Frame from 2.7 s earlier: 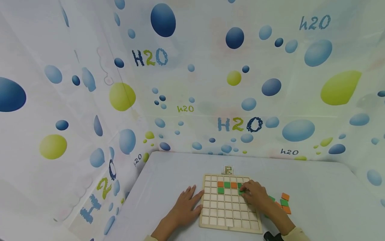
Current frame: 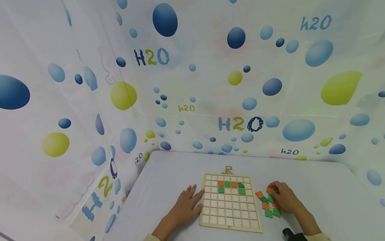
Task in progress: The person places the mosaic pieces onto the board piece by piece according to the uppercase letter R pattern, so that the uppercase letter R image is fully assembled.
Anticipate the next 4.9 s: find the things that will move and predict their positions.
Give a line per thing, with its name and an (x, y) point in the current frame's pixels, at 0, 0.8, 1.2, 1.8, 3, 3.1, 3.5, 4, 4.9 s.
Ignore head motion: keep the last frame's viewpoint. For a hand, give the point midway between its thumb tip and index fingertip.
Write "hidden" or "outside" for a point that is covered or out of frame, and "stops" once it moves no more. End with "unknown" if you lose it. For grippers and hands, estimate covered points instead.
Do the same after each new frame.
orange square tile: (270, 190) (246, 187) (231, 192) (222, 197) stops
green square tile: (271, 199) (271, 199) (271, 199) (271, 199) (271, 199) (271, 199) (272, 197) (270, 192) (266, 191)
right hand: (264, 189) (239, 187) (224, 193) (216, 199) (248, 196) (255, 196) (267, 197) (264, 192) (259, 190)

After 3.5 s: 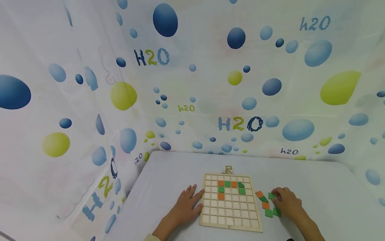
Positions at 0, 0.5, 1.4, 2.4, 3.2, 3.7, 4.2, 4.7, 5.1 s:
green square tile: (272, 196) (270, 192) (266, 191) (237, 192) (229, 197) stops
right hand: (267, 197) (264, 191) (259, 190) (231, 192) (224, 199) (228, 198) (255, 194) stops

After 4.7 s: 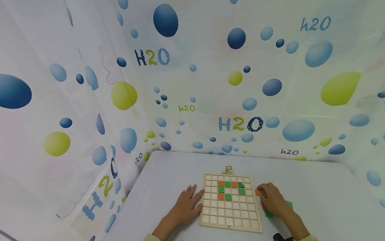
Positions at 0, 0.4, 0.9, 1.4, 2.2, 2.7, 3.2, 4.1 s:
orange square tile: (259, 193) (259, 195) (260, 199) (248, 195) (236, 198) stops
right hand: (253, 193) (253, 195) (254, 198) (242, 194) (229, 198) (229, 200) (248, 197) (262, 199)

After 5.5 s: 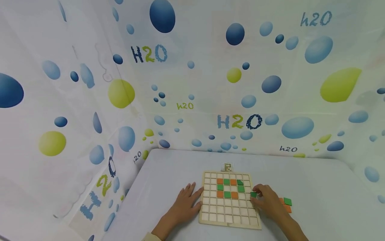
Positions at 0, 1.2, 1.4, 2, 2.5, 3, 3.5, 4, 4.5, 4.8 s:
green quarter-circle tile: (254, 195) (242, 195) stops
green square tile: (288, 202) (288, 202) (288, 202) (288, 202) (288, 202) (287, 196) (284, 196) (278, 191) (260, 188) (247, 187)
right hand: (247, 196) (236, 198) (236, 197) (239, 195) (278, 198) (277, 197) (277, 196) (271, 191) (254, 188) (241, 188)

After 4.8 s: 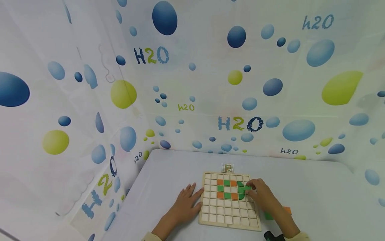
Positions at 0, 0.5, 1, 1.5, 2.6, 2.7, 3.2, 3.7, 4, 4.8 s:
green square tile: (247, 189) (227, 195) (221, 202) stops
orange square tile: (277, 203) (277, 203) (277, 203) (277, 203) (275, 204) (276, 204) (272, 197) (269, 196) (265, 195) (247, 194)
right hand: (241, 189) (220, 196) (214, 204) (215, 205) (269, 203) (270, 204) (265, 197) (263, 195) (259, 194) (239, 194)

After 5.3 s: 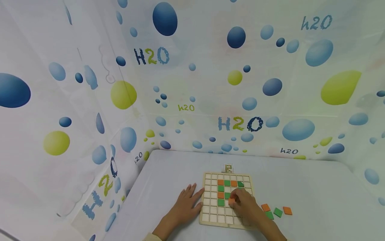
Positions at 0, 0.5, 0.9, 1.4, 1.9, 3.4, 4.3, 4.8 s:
orange square tile: (266, 208) (266, 208) (266, 208) (266, 208) hidden (264, 204) (224, 210) (222, 210)
right hand: (225, 202) (221, 206) (222, 205) (232, 203) (258, 204) (257, 203) (217, 210) (215, 212)

